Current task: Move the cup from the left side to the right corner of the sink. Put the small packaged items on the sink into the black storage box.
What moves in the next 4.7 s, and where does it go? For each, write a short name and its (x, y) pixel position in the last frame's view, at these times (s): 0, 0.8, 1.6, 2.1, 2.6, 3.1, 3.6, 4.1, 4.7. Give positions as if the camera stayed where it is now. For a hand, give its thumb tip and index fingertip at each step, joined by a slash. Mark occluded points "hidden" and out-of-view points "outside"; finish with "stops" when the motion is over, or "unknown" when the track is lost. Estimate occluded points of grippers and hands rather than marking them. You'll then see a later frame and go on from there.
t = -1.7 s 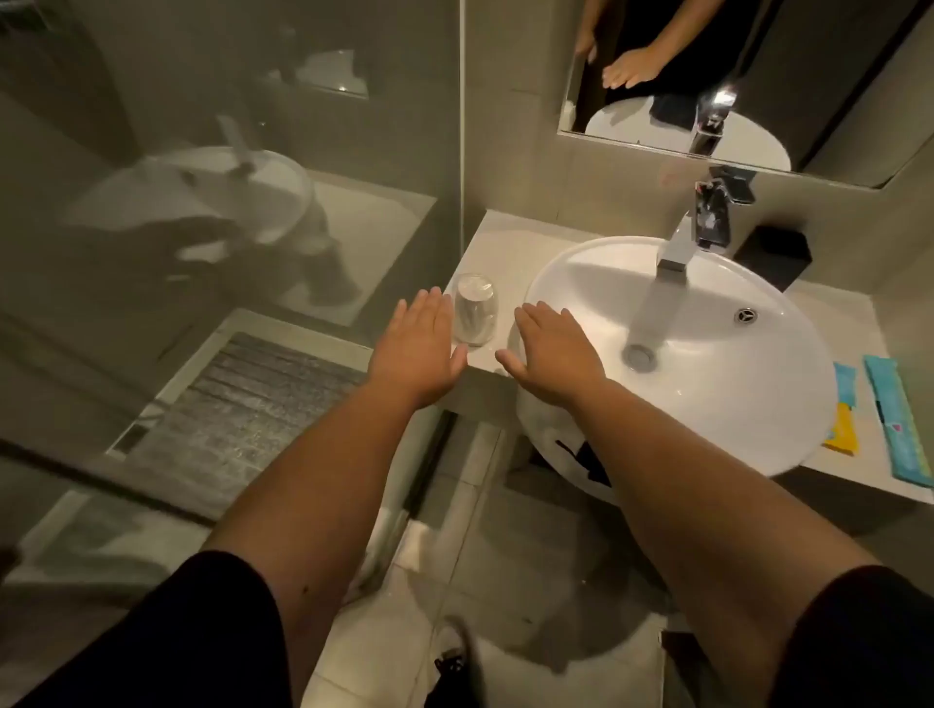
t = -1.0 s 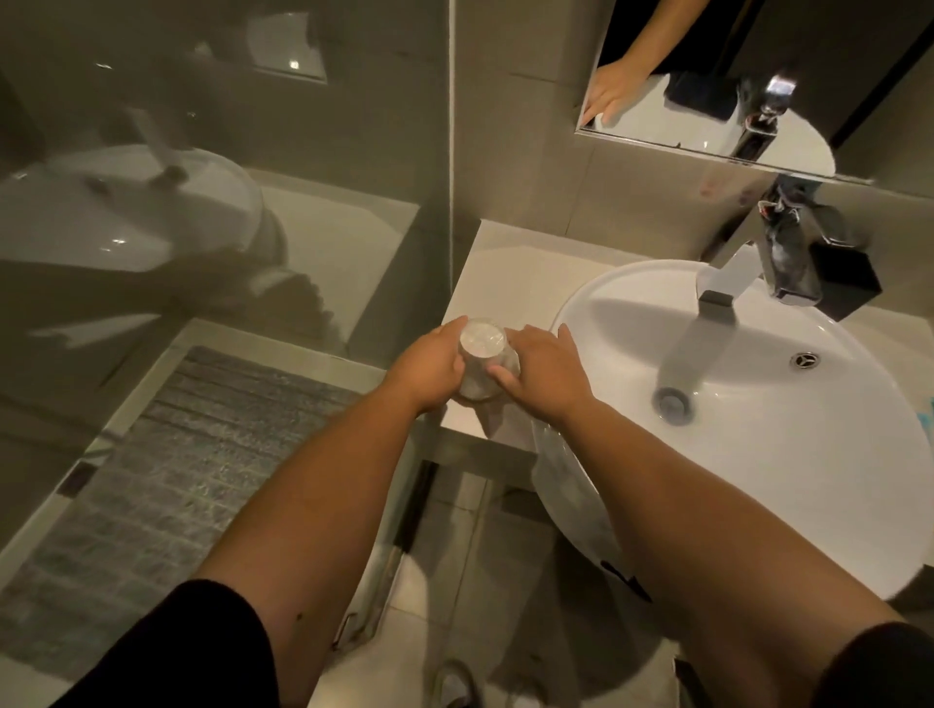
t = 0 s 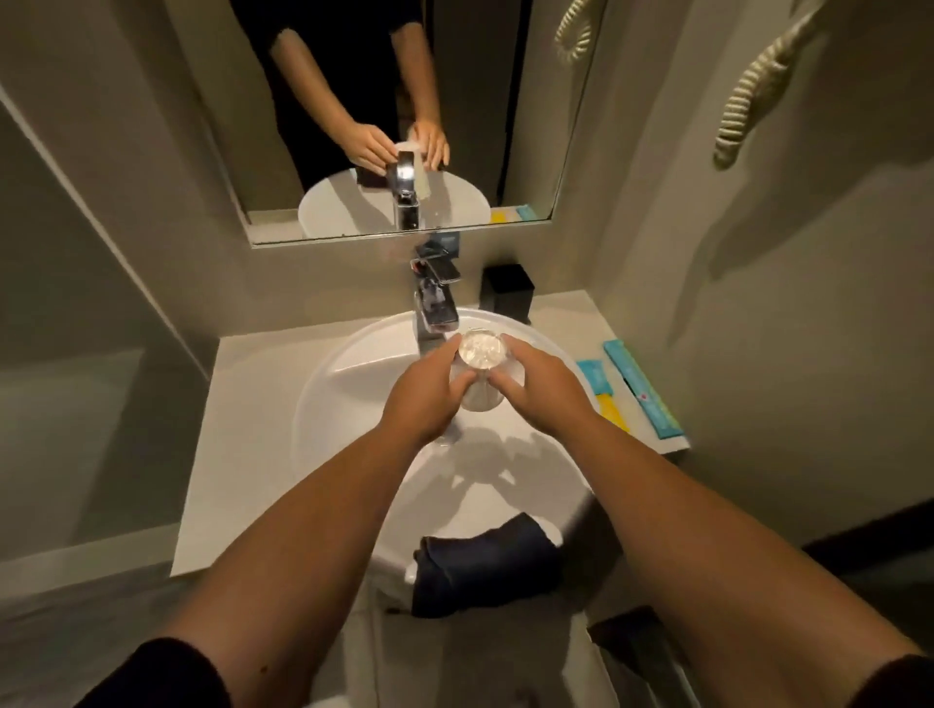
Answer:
plastic-wrapped white cup: (482, 368) (583, 285) (571, 284) stops
small blue sachet: (594, 377) (594, 377) (594, 377) (584, 376) (608, 376) (607, 421) (552, 269) (506, 276) (499, 292)
small yellow sachet: (611, 412) (611, 412) (611, 412) (611, 412) (611, 412) (597, 397) (546, 244) (520, 262) (494, 280)
left hand: (477, 369)/(469, 333) (581, 287)/(575, 273) (569, 296)/(551, 268) (550, 336)/(536, 345) (548, 335)/(535, 346) (547, 334)/(534, 346) (533, 335)/(526, 331) stops
right hand: (490, 363)/(496, 336) (588, 291)/(587, 275) (578, 292)/(590, 269) (591, 355)/(597, 358) (602, 363)/(604, 365) (601, 405)/(608, 404) (551, 257)/(551, 248) (500, 262)/(501, 262) (505, 274)/(505, 269)

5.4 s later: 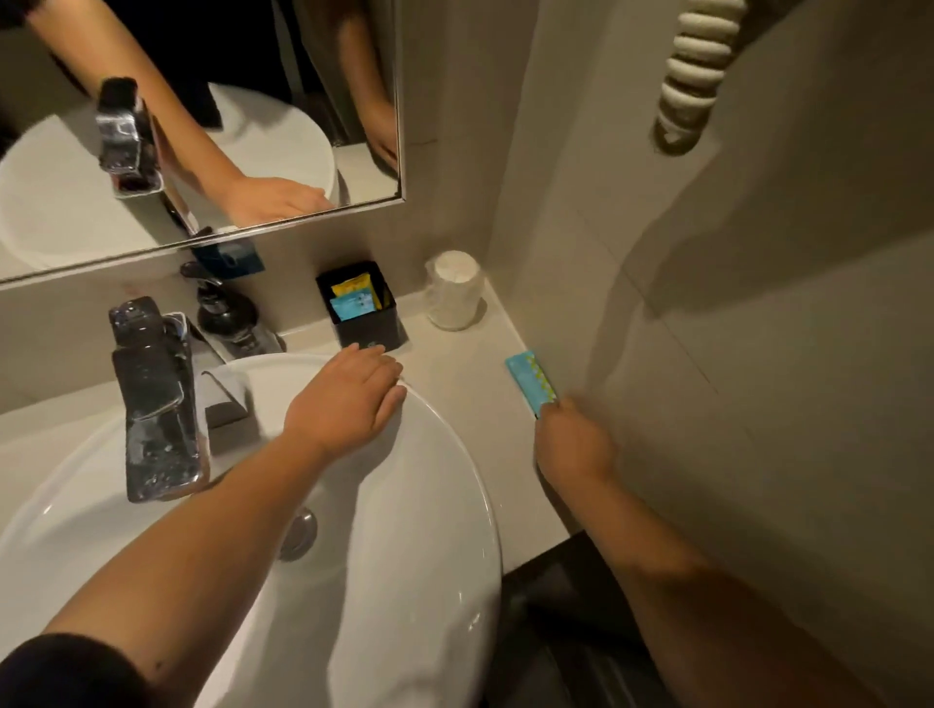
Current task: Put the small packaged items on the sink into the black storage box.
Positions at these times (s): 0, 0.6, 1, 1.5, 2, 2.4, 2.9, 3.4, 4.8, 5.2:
long teal toiletry packet: (540, 394) (537, 396) (530, 395) (483, 329) (337, 242) (348, 260) (338, 251) stops
translucent packet with black label: hidden hidden hidden (554, 446) (549, 431) (545, 420) (541, 406) (543, 416) (349, 248) (354, 252)
right hand: (550, 425)/(550, 417) (552, 431)/(549, 411) (551, 426)/(546, 408) (486, 323)/(495, 339) (352, 249)/(357, 269) (360, 270)/(363, 273) (549, 399)/(551, 413) (554, 445)/(550, 431) (366, 287)/(368, 300) (372, 295)/(378, 289)

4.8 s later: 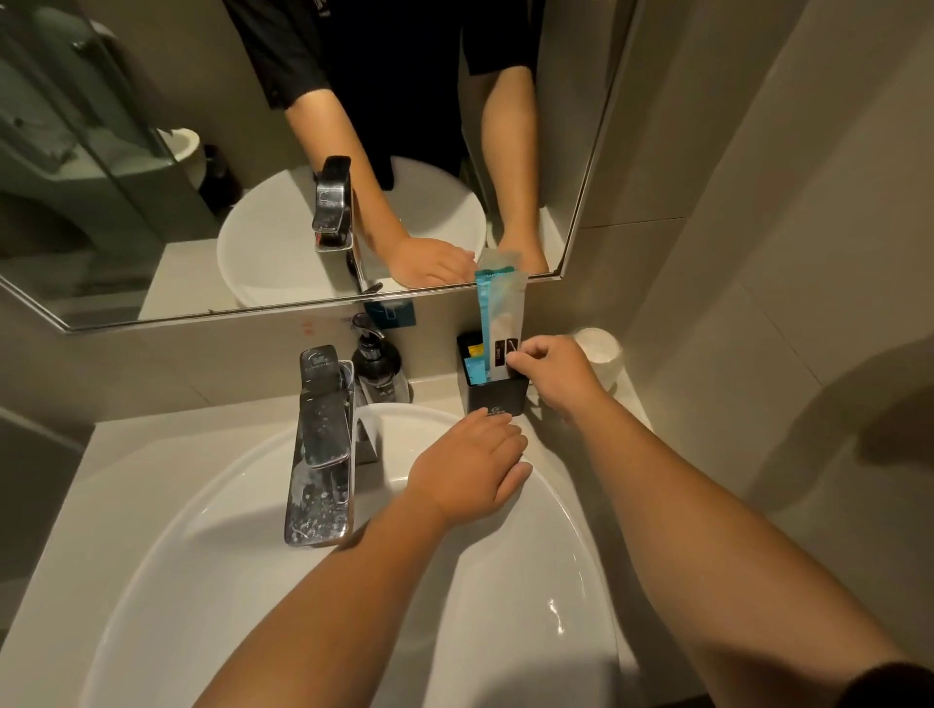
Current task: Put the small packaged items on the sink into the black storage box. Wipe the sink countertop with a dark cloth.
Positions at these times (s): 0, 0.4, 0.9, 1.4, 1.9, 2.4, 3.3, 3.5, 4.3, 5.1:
dark navy cloth: hidden hidden hidden outside outside outside outside outside (105, 561) (176, 437)
left hand: (526, 462)/(519, 449) (527, 461)/(521, 446) (504, 447)/(500, 427) (468, 569)/(449, 527) outside outside outside outside outside (93, 459)/(126, 415)
right hand: (507, 354)/(507, 368) (510, 362)/(516, 356) (568, 401)/(577, 367) (517, 579)/(526, 522) outside outside outside outside (63, 595)/(67, 558) (186, 497)/(233, 473)

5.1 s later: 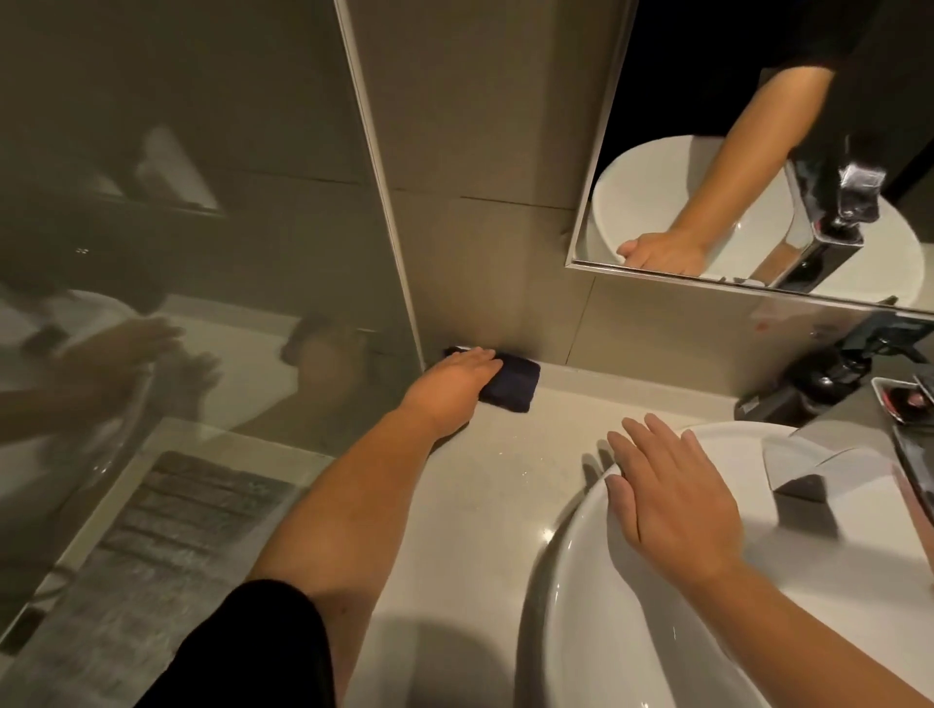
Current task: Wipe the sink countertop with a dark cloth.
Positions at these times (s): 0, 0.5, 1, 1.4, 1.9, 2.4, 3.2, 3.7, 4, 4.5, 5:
dark navy cloth: (499, 380) (454, 543) outside (427, 576) (536, 390) (466, 574) outside (566, 354) (593, 409) (484, 561) (472, 693)
left hand: (467, 381)/(499, 349) (423, 591)/(451, 534) outside (411, 583)/(428, 564) (511, 403)/(551, 377) (444, 635)/(485, 578) outside (552, 388)/(564, 379) (587, 429)/(626, 405) (477, 634)/(514, 596) outside
right hand: (615, 461)/(619, 446) (624, 470)/(624, 451) (629, 476)/(624, 460) (627, 469)/(627, 459) (621, 470)/(620, 449) (623, 474)/(620, 456) (633, 485)/(634, 449) (644, 480)/(661, 437) (643, 480)/(660, 433) (644, 487)/(659, 434) (647, 517)/(670, 470)

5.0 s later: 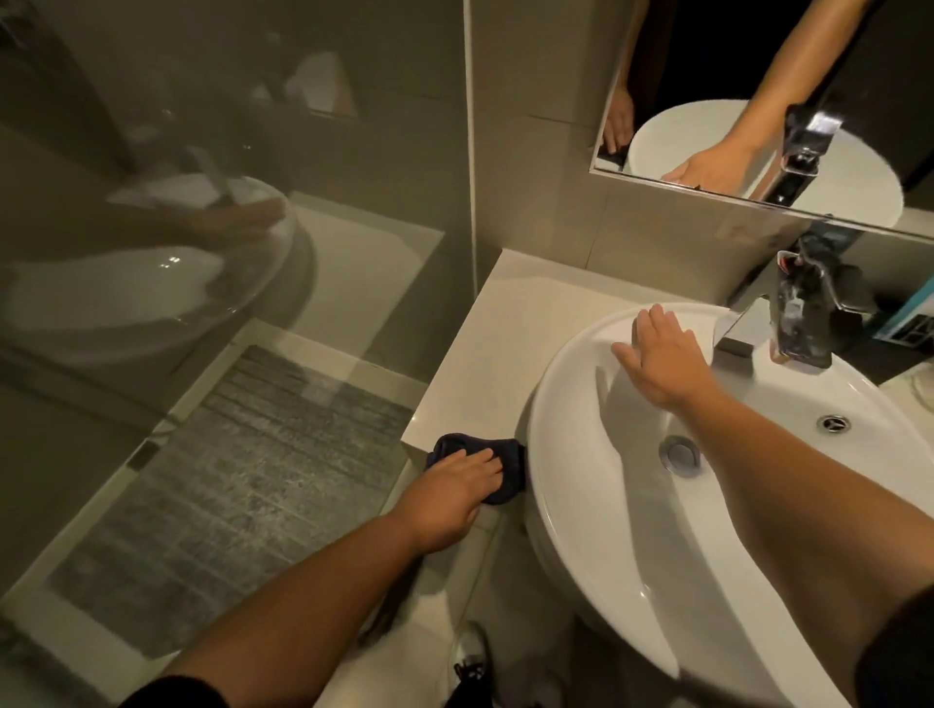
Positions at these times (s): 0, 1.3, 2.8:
dark navy cloth: (482, 464) (829, 613) (709, 682)
left hand: (474, 498)/(501, 470) (757, 599)/(779, 468) (657, 572)/(647, 552)
right hand: (615, 342)/(643, 330) (860, 591)/(874, 602) (848, 676)/(850, 658)

